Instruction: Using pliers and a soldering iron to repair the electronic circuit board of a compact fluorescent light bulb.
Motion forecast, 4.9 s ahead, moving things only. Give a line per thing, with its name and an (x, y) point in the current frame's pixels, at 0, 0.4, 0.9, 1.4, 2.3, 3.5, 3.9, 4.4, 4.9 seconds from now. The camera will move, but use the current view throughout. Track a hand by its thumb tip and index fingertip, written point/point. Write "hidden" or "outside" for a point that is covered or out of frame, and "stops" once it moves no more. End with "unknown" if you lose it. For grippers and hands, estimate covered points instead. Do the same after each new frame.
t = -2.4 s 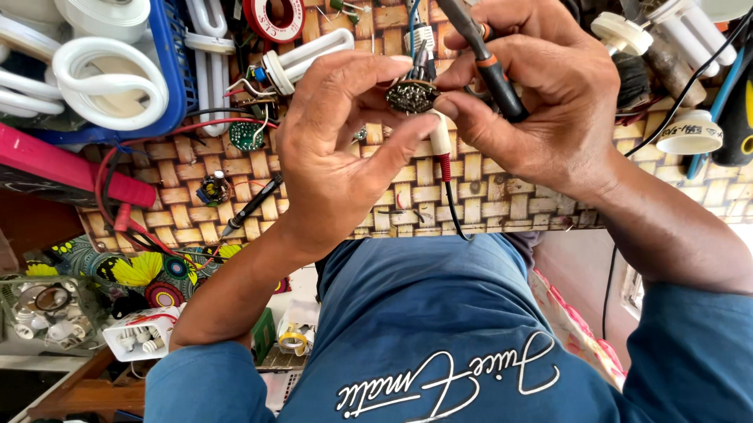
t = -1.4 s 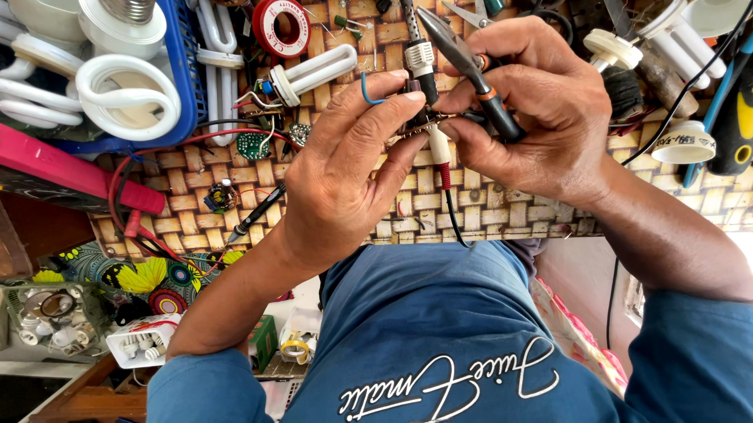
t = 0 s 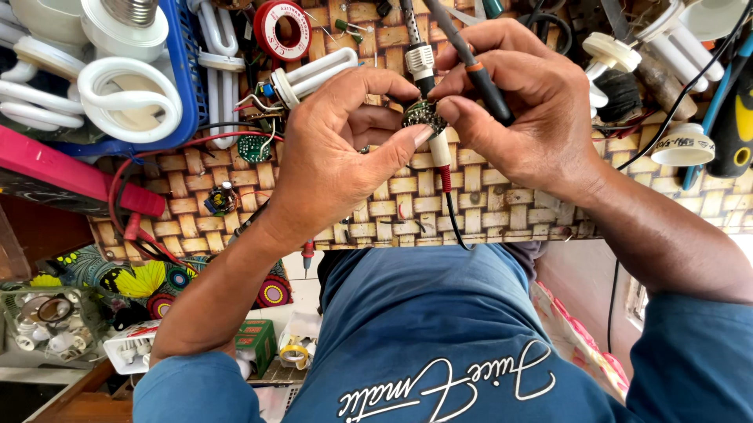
round circuit board with blue wire: (424, 116) (424, 110) (430, 110) (431, 110) (427, 135) (418, 127) (387, 119) (331, 106) (336, 83)
black and orange needle-nose pliers: (473, 65) (478, 60) (468, 73) (474, 72) (477, 39) (454, 106) (465, 61) (409, 147) (383, 165)
left hand: (427, 133)/(411, 100) (419, 124)/(408, 106) (420, 127)/(418, 124) (420, 127)/(415, 124) (417, 172)/(406, 125) (427, 159)/(403, 106) (410, 148)/(364, 110) (363, 116)/(328, 74) (350, 96)/(328, 64)
right hand: (440, 103)/(435, 92) (451, 105)/(442, 89) (450, 115)/(440, 103) (456, 108)/(445, 99) (453, 85)/(462, 96) (455, 127)/(444, 111) (472, 91)/(450, 80) (403, 174)/(406, 150) (350, 215)/(373, 162)

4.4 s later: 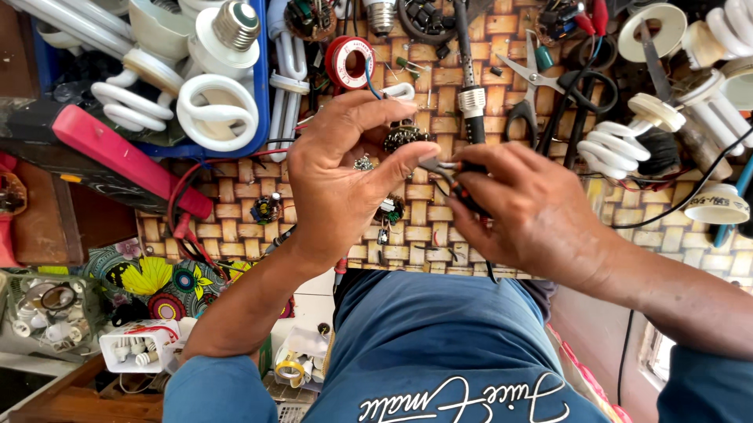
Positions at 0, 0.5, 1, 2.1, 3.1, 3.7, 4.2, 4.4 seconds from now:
round circuit board with blue wire: (405, 137) (407, 117) (414, 96) (389, 70) (379, 75) (379, 79) stops
black and orange needle-nose pliers: (453, 179) (427, 193) (423, 182) stops
soldering iron with white collar: (472, 102) (472, 102) (472, 102) (532, 119) (553, 125) (552, 126) (561, 131) (566, 131)
left hand: (432, 149)/(409, 110) (419, 130)/(404, 100) (424, 110)/(408, 83) (397, 85)/(378, 58) (388, 91)/(372, 64) (387, 93)/(373, 67) (388, 97)/(377, 73) (389, 101)/(376, 73)
right hand: (451, 205)/(455, 182) (396, 237)/(423, 190) (454, 139)/(490, 119) (534, 130)/(546, 110) (539, 141)/(566, 107) (536, 142)/(562, 109) (541, 154)/(569, 114) (548, 156)/(583, 113)

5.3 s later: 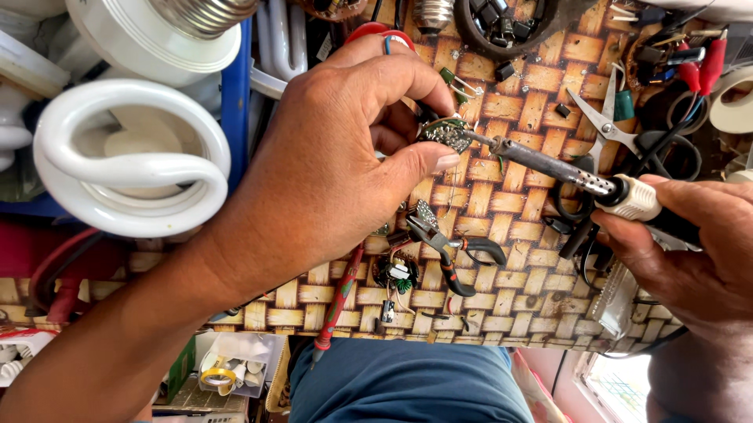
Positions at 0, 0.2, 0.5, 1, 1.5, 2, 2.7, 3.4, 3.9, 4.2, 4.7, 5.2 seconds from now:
round circuit board with blue wire: (445, 134) (446, 136) (442, 142) (439, 142) (439, 142) (442, 138) (447, 133) (450, 131) (451, 129) (450, 128) (453, 125) (456, 122)
soldering iron with white collar: (628, 197) (633, 196) (642, 196) (645, 200) (640, 200) (638, 194) (632, 192) (629, 189) (626, 189) (623, 191) (618, 193) (614, 195)
left hand: (444, 159)/(446, 121) (447, 160)/(450, 122) (440, 166)/(449, 130) (440, 166)/(444, 128) (437, 165)/(443, 132) (442, 164)/(447, 127) (442, 155)/(445, 124) (448, 152)/(452, 119) (449, 153)/(456, 114) (445, 147)/(455, 112) stops
right hand: (598, 221)/(660, 181) (604, 217)/(659, 175) (613, 221)/(668, 176) (612, 227)/(660, 176) (606, 227)/(656, 176) (611, 222)/(659, 171) (605, 213)/(659, 169) (603, 213)/(657, 162) (600, 212)/(656, 162) (598, 213)/(648, 169) (591, 213)/(644, 169) (587, 214)/(645, 174)

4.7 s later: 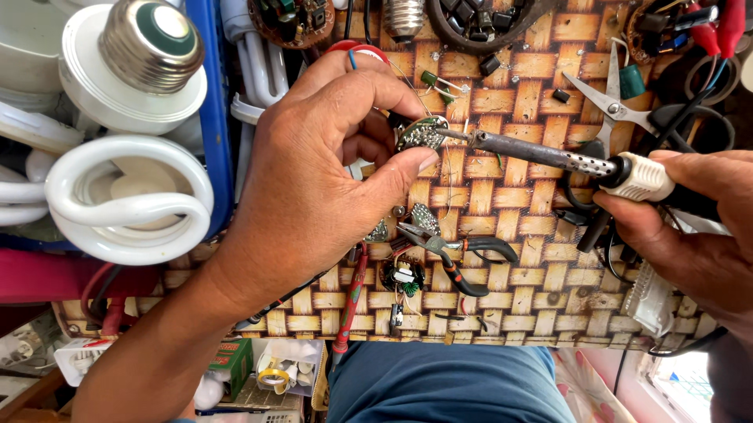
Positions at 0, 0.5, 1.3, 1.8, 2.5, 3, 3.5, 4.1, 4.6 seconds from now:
soldering iron with white collar: (637, 177) (633, 181) (669, 177) (664, 181) (648, 187) (646, 182) (632, 181) (635, 180) (642, 180)
left hand: (420, 156)/(419, 121) (426, 154)/(421, 117) (439, 166)/(427, 125) (439, 162)/(423, 123) (436, 159)/(425, 122) (436, 162)/(422, 120) (437, 154)/(416, 114) stops
right hand: (608, 201)/(664, 149) (605, 203)/(666, 154) (640, 184)/(676, 158) (632, 212)/(682, 161) (621, 217)/(665, 162) (618, 214)/(666, 161) (602, 205)/(666, 153) (603, 203)/(669, 156) (608, 201)/(684, 155)

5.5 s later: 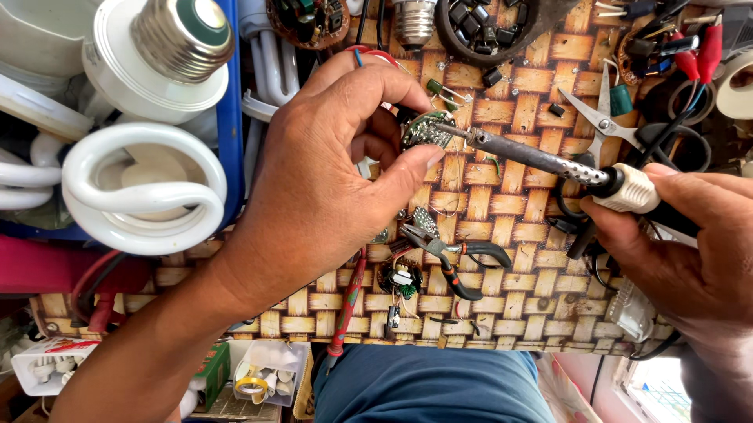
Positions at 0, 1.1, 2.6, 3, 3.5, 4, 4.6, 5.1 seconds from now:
round circuit board with blue wire: (427, 130) (428, 145) (432, 148) stops
left hand: (429, 154)/(427, 115) (448, 171)/(429, 129) (451, 179)/(436, 132) (449, 175)/(434, 133) (448, 175)/(434, 138) (447, 174)/(434, 135) stops
right hand: (592, 207)/(665, 173) (600, 215)/(672, 173) (599, 222)/(661, 173) (591, 220)/(643, 176) (596, 223)/(647, 177) (589, 222)/(637, 175) (590, 221)/(625, 177) (588, 222)/(616, 182)

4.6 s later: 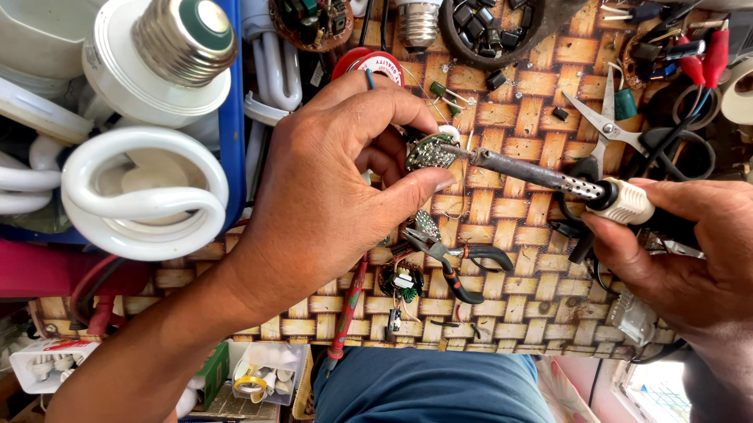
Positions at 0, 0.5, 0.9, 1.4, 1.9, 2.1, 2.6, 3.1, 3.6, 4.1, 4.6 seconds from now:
soldering iron with white collar: (621, 201) (623, 200) (669, 207) (650, 193) (637, 200) stops
left hand: (443, 175)/(437, 136) (448, 177)/(437, 132) (452, 180)/(436, 139) (458, 189)/(440, 132) (453, 177)/(436, 133) (453, 176)/(437, 134) (451, 174)/(438, 133) (449, 173)/(436, 128) (452, 170)/(434, 127) stops
right hand: (590, 223)/(625, 180) (588, 224)/(616, 184) (629, 221)/(675, 180) (615, 218)/(662, 164) (609, 226)/(654, 169) (608, 229)/(651, 171) (606, 226)/(656, 169) (601, 216)/(658, 177) (600, 211)/(664, 175) (604, 215)/(654, 163) (604, 221)/(652, 167)

